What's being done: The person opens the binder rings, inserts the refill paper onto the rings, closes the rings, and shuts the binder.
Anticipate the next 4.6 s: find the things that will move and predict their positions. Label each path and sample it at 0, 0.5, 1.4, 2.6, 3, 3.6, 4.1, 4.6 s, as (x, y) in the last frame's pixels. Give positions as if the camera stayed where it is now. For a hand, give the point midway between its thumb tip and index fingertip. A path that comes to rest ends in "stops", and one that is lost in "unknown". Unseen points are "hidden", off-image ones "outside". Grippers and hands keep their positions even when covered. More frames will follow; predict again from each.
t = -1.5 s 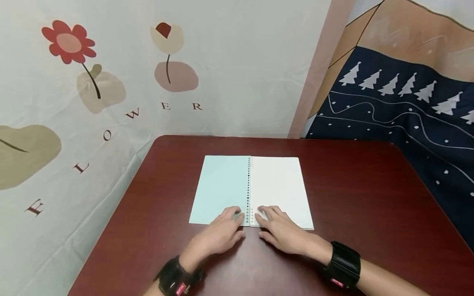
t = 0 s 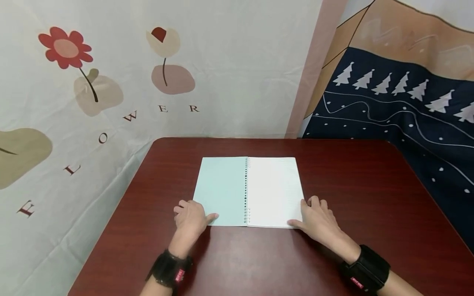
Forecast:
mint green ring binder with white paper: (247, 192) (248, 191) (247, 191) (247, 190) (251, 189) (264, 188) (276, 187) (278, 191)
left hand: (204, 215) (208, 213) (226, 212) (194, 187) (213, 179) (261, 183) (267, 194) (254, 209)
right hand: (298, 214) (301, 218) (301, 217) (301, 217) (295, 199) (269, 183) (289, 187) (303, 200)

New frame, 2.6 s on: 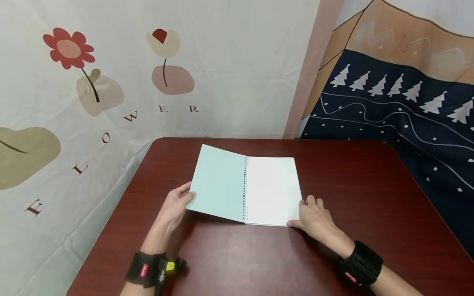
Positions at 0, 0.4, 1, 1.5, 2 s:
mint green ring binder with white paper: (246, 189) (249, 187) (262, 187) (274, 185) (276, 189)
left hand: (193, 186) (213, 177) (259, 181) (265, 192) (253, 208)
right hand: (298, 216) (293, 198) (267, 181) (287, 185) (300, 199)

